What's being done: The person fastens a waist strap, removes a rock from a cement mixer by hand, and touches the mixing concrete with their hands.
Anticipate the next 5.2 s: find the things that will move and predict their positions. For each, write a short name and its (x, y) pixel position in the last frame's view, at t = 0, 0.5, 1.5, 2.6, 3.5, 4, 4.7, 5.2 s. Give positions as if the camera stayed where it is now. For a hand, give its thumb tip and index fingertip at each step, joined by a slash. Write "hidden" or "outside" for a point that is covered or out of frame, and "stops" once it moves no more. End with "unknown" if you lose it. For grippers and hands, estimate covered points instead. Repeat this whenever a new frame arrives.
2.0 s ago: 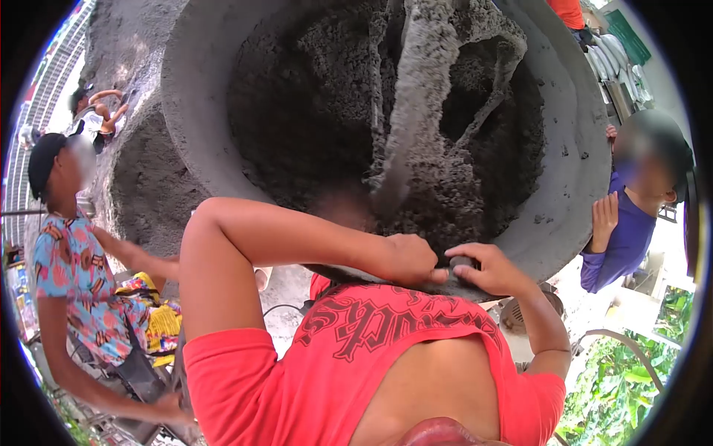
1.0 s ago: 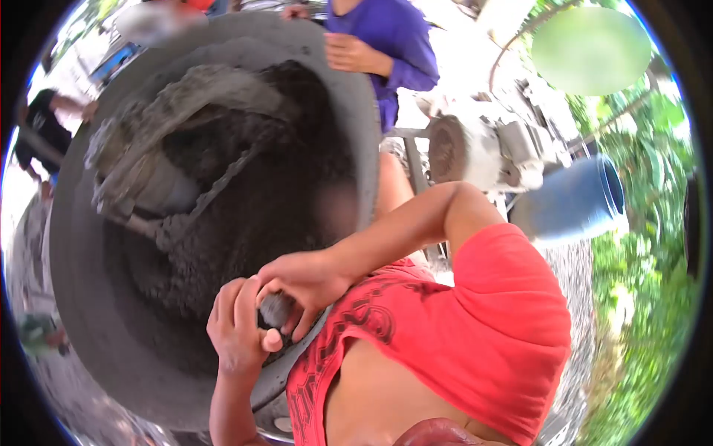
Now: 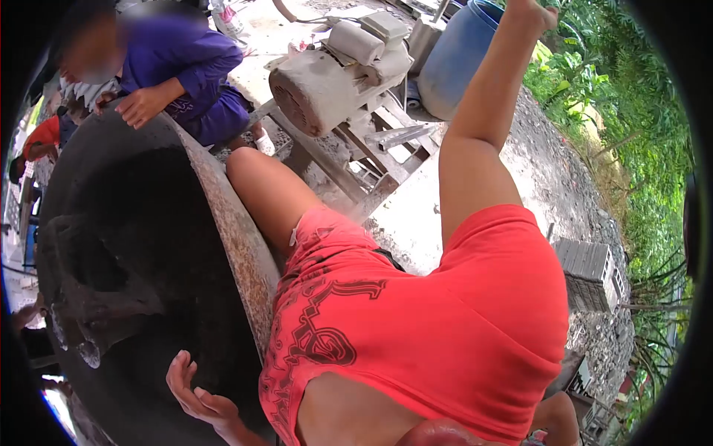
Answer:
left hand: (192, 387)/(175, 357) (160, 385)/(142, 366) (189, 377)/(197, 383) (161, 390)/(168, 394) (203, 352)/(200, 356) (200, 354)/(198, 351) (193, 381)/(193, 379) (186, 391)/(187, 388)
right hand: outside (296, 133)/(243, 171) (223, 311)/(218, 303) (219, 313)/(213, 306) (224, 331)/(221, 329) (225, 334)/(220, 336) (213, 360)/(209, 361) (206, 366)/(201, 369)

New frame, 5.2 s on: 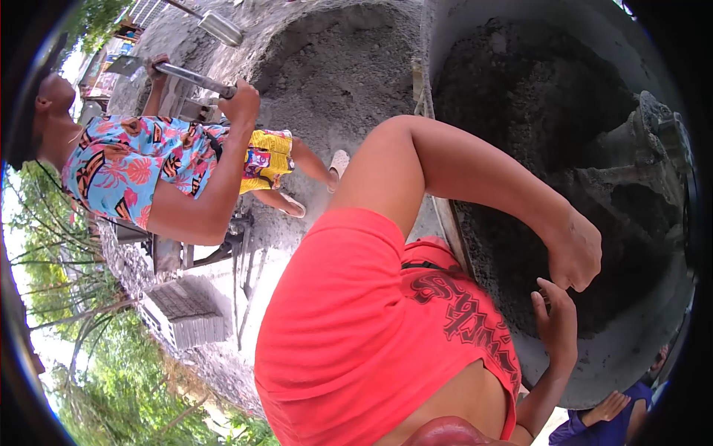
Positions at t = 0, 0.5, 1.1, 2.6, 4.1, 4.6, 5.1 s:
left hand: (563, 280)/(562, 270) (564, 289)/(564, 277) (583, 278)/(581, 272) (584, 195)/(579, 186) (376, 284)/(367, 287) (374, 288)/(361, 287) (389, 277)/(373, 284)
right hand: (539, 296)/(545, 280) (540, 304)/(546, 287) (555, 303)/(563, 283) (502, 307)/(507, 291) (499, 319)/(504, 304) stops

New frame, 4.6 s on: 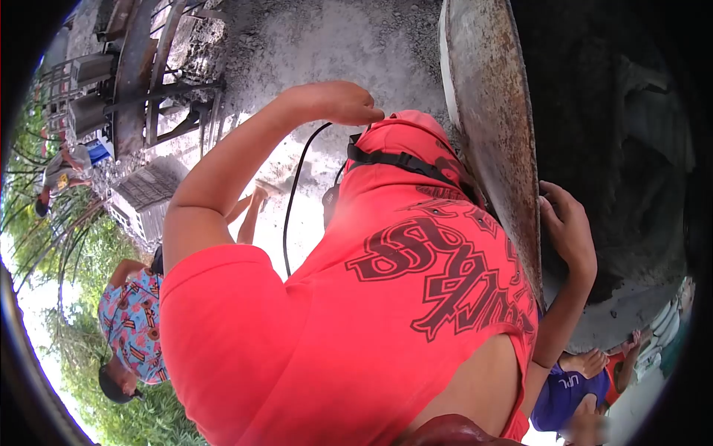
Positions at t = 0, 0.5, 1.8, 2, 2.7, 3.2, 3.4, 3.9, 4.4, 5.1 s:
left hand: (377, 116)/(357, 119) (397, 111)/(372, 121) (357, 81)/(364, 113) (344, 97)/(354, 126) (322, 113)/(336, 132) (326, 117)/(337, 134) (327, 123)/(338, 146) (339, 114)/(350, 135) (332, 116)/(339, 136) (315, 117)/(327, 116)

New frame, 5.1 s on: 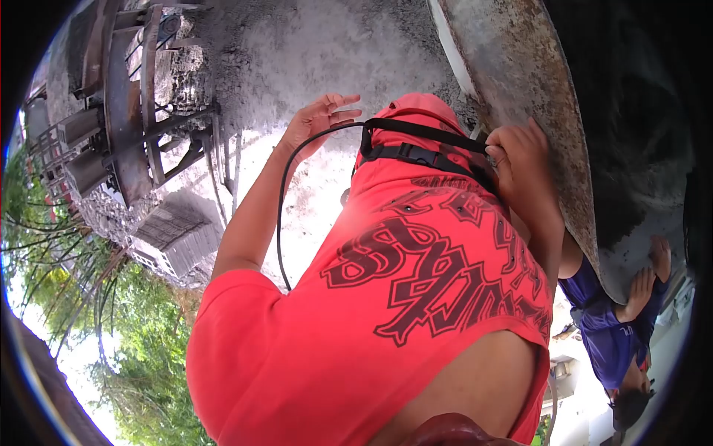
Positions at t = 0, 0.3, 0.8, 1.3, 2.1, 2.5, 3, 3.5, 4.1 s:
left hand: (330, 106)/(343, 102) (374, 93)/(395, 104) (434, 154)/(444, 158) (451, 166)/(466, 170) (497, 207)/(497, 197) (506, 198)/(493, 185) (506, 197)/(494, 181) (500, 193)/(482, 172) (503, 194)/(482, 169)
right hand: (491, 146)/(493, 145) (492, 166)/(489, 158) (500, 179)/(499, 173) (504, 191)/(506, 184) (506, 211)/(502, 195) (511, 194)/(509, 184) (499, 190)/(496, 178) (496, 185)/(494, 172) (488, 185)/(489, 173)

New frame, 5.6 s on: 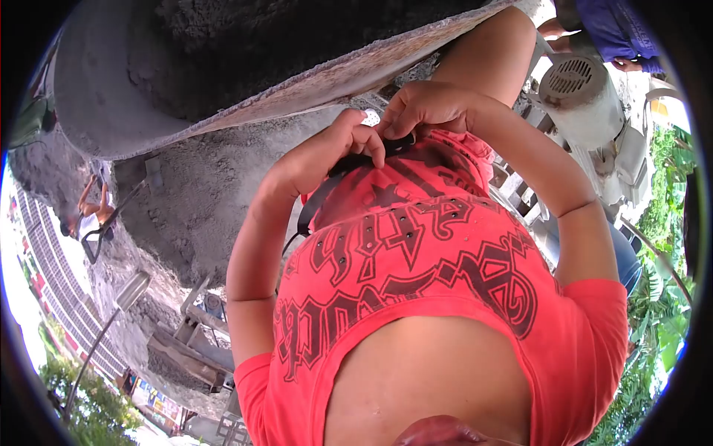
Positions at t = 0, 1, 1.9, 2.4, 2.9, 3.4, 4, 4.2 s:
left hand: (360, 112)/(376, 165) (348, 95)/(365, 132) (348, 110)/(378, 138) (363, 158)/(393, 155) (78, 43)/outside outside (264, 17)/(265, 16) (263, 15)/(263, 14)
right hand: (390, 140)/(381, 138) (399, 148)/(390, 132) (405, 156)/(398, 129) (506, 80)/(489, 78) outside outside outside outside

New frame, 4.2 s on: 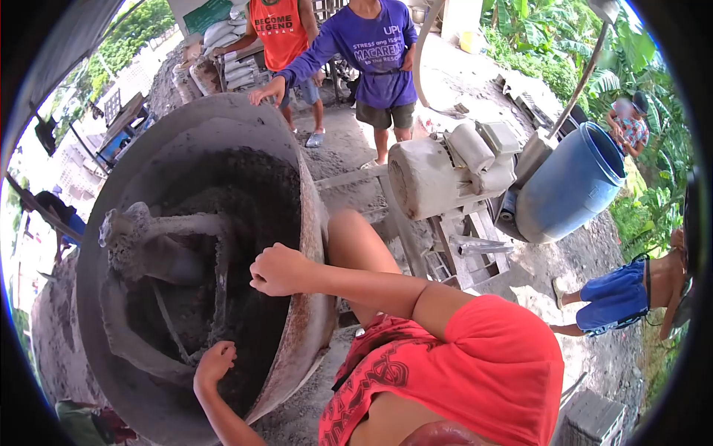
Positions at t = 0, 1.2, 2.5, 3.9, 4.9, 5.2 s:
left hand: (232, 350)/(232, 346) (227, 350)/(231, 346) (226, 356)/(223, 346) (241, 360)/(236, 347) (238, 359)/(236, 356) (167, 382)/(155, 370)
right hand: (256, 285)/(265, 282) (254, 279)/(265, 278) (251, 266)/(258, 265) (242, 291)/(248, 296) (256, 300)/(256, 288) (255, 308)/(249, 296)

